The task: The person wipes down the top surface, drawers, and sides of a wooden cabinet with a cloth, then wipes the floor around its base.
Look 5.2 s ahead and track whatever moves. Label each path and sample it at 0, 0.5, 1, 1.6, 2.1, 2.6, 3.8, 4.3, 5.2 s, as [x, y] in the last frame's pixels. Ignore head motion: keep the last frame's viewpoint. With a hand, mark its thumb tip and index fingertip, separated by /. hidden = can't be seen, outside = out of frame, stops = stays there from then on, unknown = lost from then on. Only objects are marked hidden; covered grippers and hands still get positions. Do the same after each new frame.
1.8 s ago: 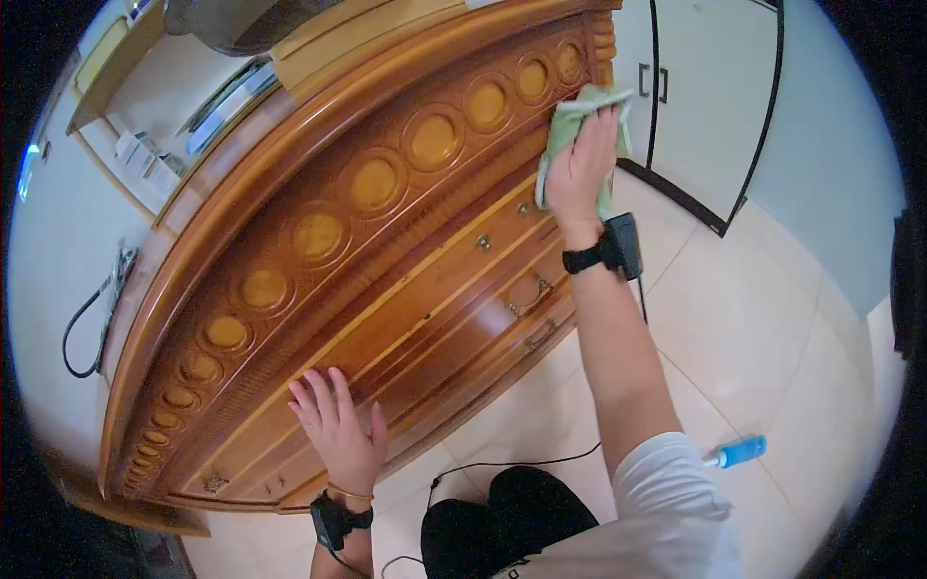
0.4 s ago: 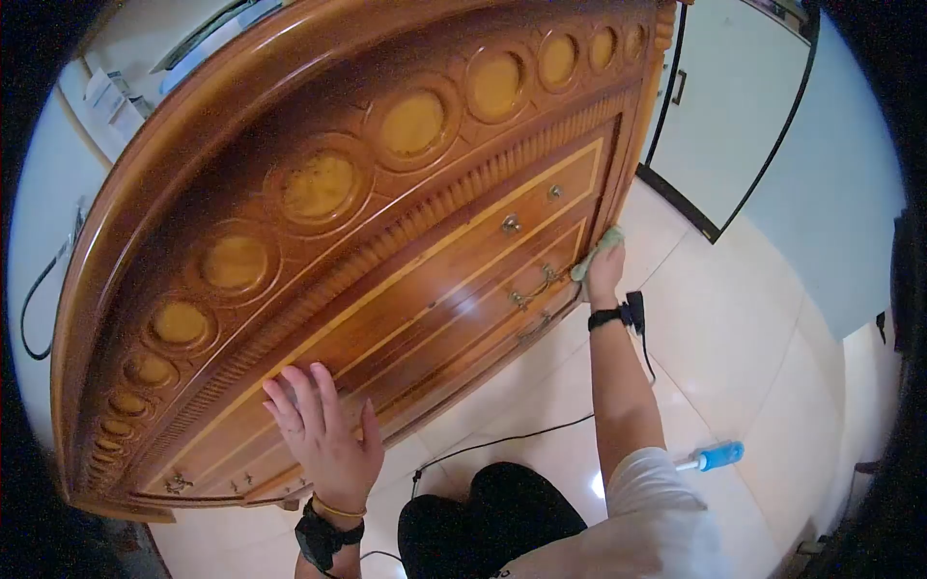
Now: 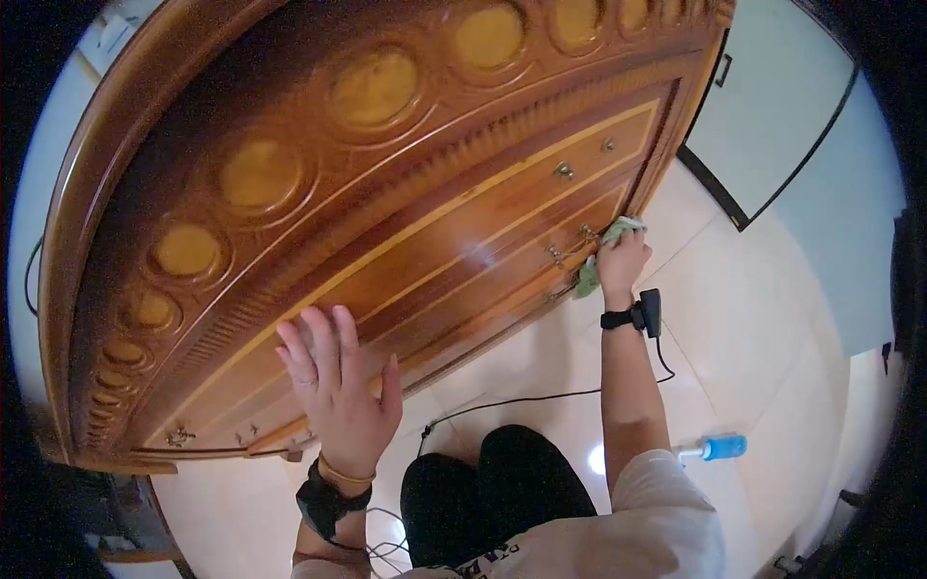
green cleaning cloth: [605, 248] [436, 352] [352, 448] [251, 457] [303, 435] [460, 345] [298, 378] [212, 447] [198, 454]
left hand: [383, 362]/[339, 309] [389, 425]/[363, 382] [342, 451]/[357, 438] [245, 448]/[236, 452] [333, 416]/[313, 414] [502, 344]/[497, 323] [311, 365]/[258, 365] [205, 447]/[185, 456] [154, 460]/[146, 441]
right hand: [612, 239]/[618, 233] [426, 369]/[441, 356] [346, 455]/[346, 439] [463, 446]/[462, 447] [470, 426]/[469, 427] [562, 411]/[559, 413] [526, 439]/[528, 438] [522, 445]/[525, 445] [452, 460]/[455, 458]

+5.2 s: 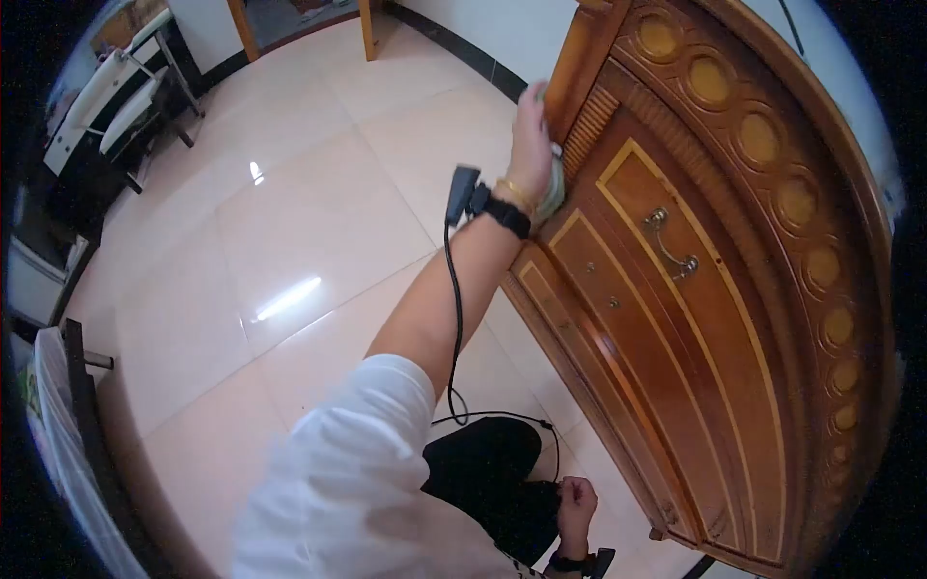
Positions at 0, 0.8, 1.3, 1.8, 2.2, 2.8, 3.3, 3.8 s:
green cleaning cloth: [552, 185] [480, 251] [493, 284] [497, 298] [549, 359] [553, 347] [544, 339] [613, 483]
left hand: [530, 98]/[545, 82] [491, 251]/[488, 244] [510, 293]/[512, 277] [540, 326]/[541, 318] [598, 398]/[596, 394] [556, 325]/[547, 317] [560, 353]/[565, 343] [614, 488]/[625, 475]
right hand: [563, 484]/[564, 484] [551, 496]/[551, 498] [559, 499]/[560, 498] [561, 497]/[560, 496] [568, 503]/[568, 501] [569, 494]/[568, 492] [570, 458]/[573, 453] [626, 486]/[627, 474]

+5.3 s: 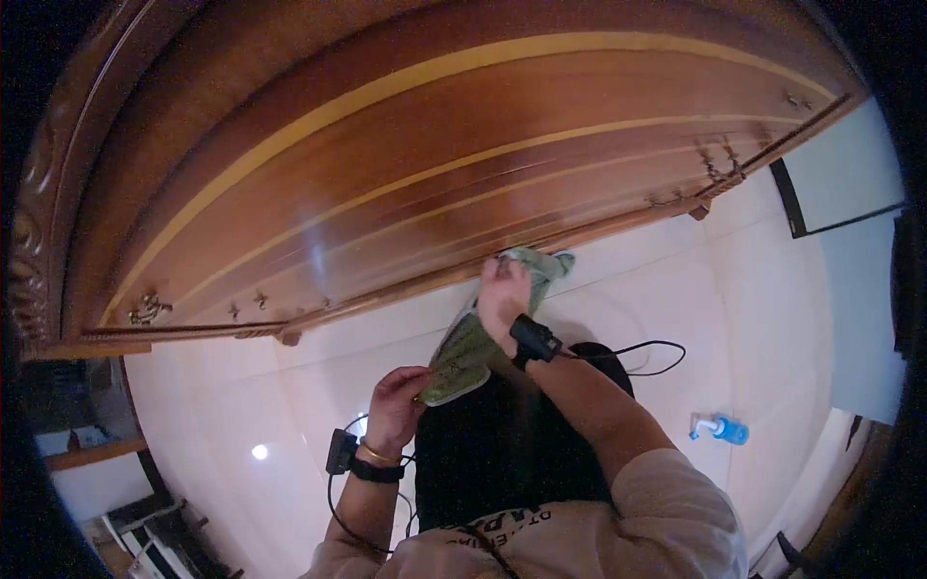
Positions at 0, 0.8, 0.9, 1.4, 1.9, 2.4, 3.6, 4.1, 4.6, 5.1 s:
green cleaning cloth: [485, 330] [446, 320] [466, 310] [560, 291] [468, 338] [555, 273] [438, 316] [380, 330] [330, 343] [406, 312]
left hand: [426, 384]/[428, 376] [430, 365]/[432, 358] [455, 355]/[457, 347] [523, 341]/[524, 334] [435, 360]/[435, 352] [532, 320]/[534, 311] [383, 344]/[379, 334] [304, 337]/[296, 333] [295, 331]/[291, 332] [398, 313]/[392, 307]
right hand: [491, 266]/[491, 270] [471, 307]/[458, 291] [503, 296]/[494, 277] [594, 260]/[606, 235] [463, 285]/[465, 277] [589, 257]/[588, 240] [516, 278]/[512, 255] [477, 313]/[456, 296] [388, 362]/[372, 342] [474, 311]/[465, 284]

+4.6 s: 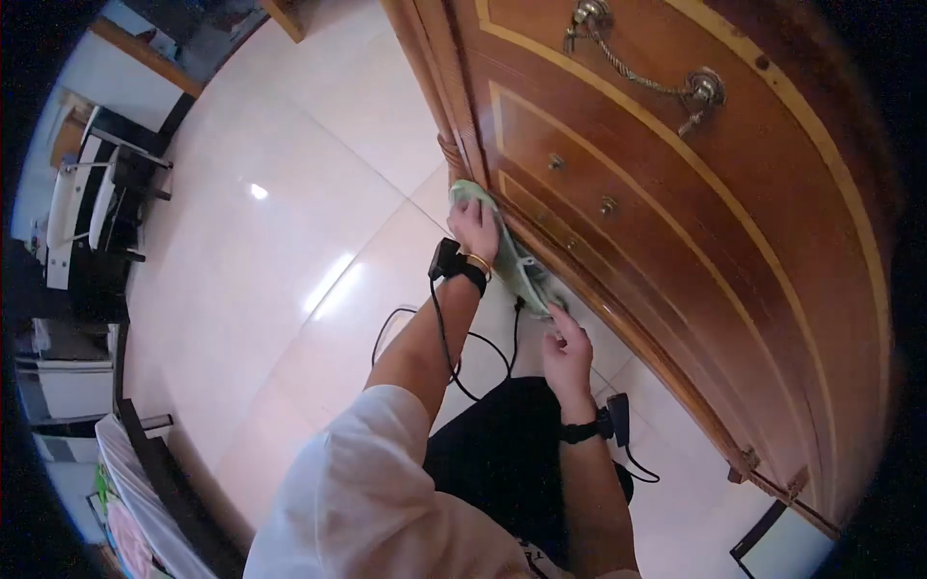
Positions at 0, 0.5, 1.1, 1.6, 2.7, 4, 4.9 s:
green cleaning cloth: [510, 258] [582, 313] [651, 380] [564, 309] [603, 341] [491, 241] [476, 234]
left hand: [483, 205]/[477, 200] [565, 299]/[565, 288] [645, 383]/[652, 373] [519, 276]/[526, 255] [573, 321]/[586, 309] [500, 224]/[499, 217] [470, 159]/[465, 150]
right hand: [546, 337]/[551, 308] [629, 380]/[643, 357] [664, 420]/[683, 401] [598, 387]/[611, 356] [636, 393]/[647, 370] [519, 340]/[522, 314] [508, 339]/[509, 306]

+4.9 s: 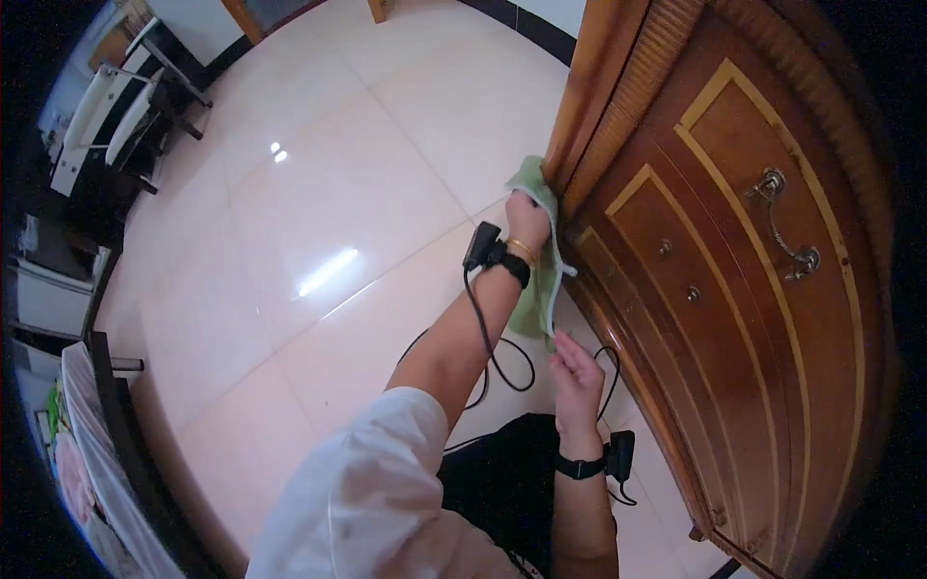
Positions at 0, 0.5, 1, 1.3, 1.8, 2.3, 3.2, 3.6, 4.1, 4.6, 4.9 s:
green cleaning cloth: [542, 261] [535, 252] [540, 254] [561, 288] [528, 279] [582, 346] [662, 514] [681, 547] [689, 528] [668, 483] [681, 503]
left hand: [547, 192]/[543, 183] [537, 174]/[539, 173] [540, 185]/[539, 179] [557, 267]/[555, 263] [521, 249]/[521, 241] [584, 301]/[581, 298] [651, 524]/[661, 523] [648, 449]/[668, 453] [641, 433]/[655, 441] stops
right hand: [553, 360]/[558, 332] [564, 355]/[569, 332] [549, 360]/[557, 335] [559, 385]/[565, 359] [541, 371]/[549, 342] [591, 424]/[604, 398] [664, 510]/[669, 497] [689, 556]/[695, 547] [694, 514]/[694, 516] [668, 483]/[671, 481] [694, 514]/[697, 515]

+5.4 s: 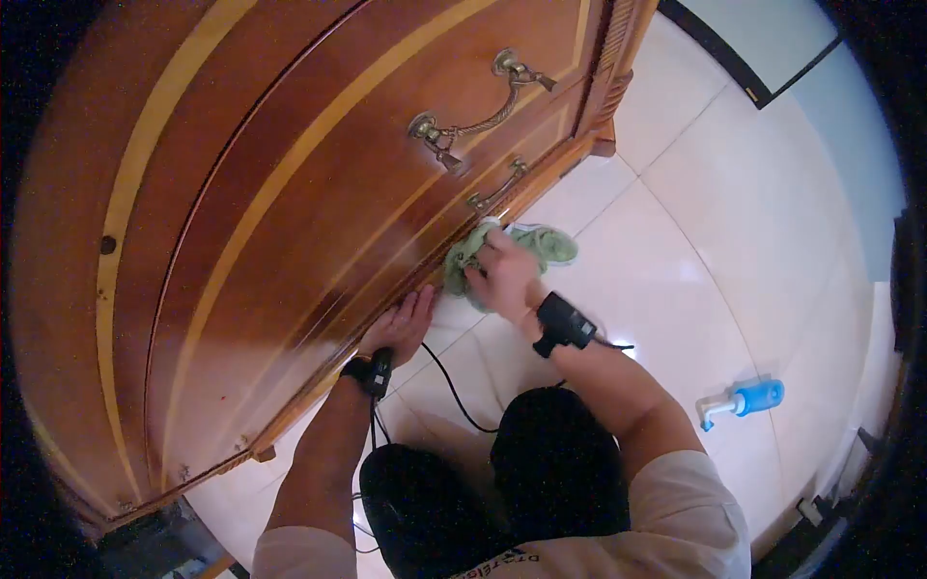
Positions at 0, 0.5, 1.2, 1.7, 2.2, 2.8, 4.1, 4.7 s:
green cleaning cloth: [500, 253] [560, 203] [558, 178] [620, 20] [605, 152] [591, 148] [583, 173] [573, 203]
right hand: [468, 276]/[480, 266] [588, 159]/[603, 159] [566, 161]/[571, 148] [571, 58]/outside [653, 104]/[648, 89] [622, 84]/[624, 81] [600, 150]/[604, 129] [595, 187]/[587, 165]

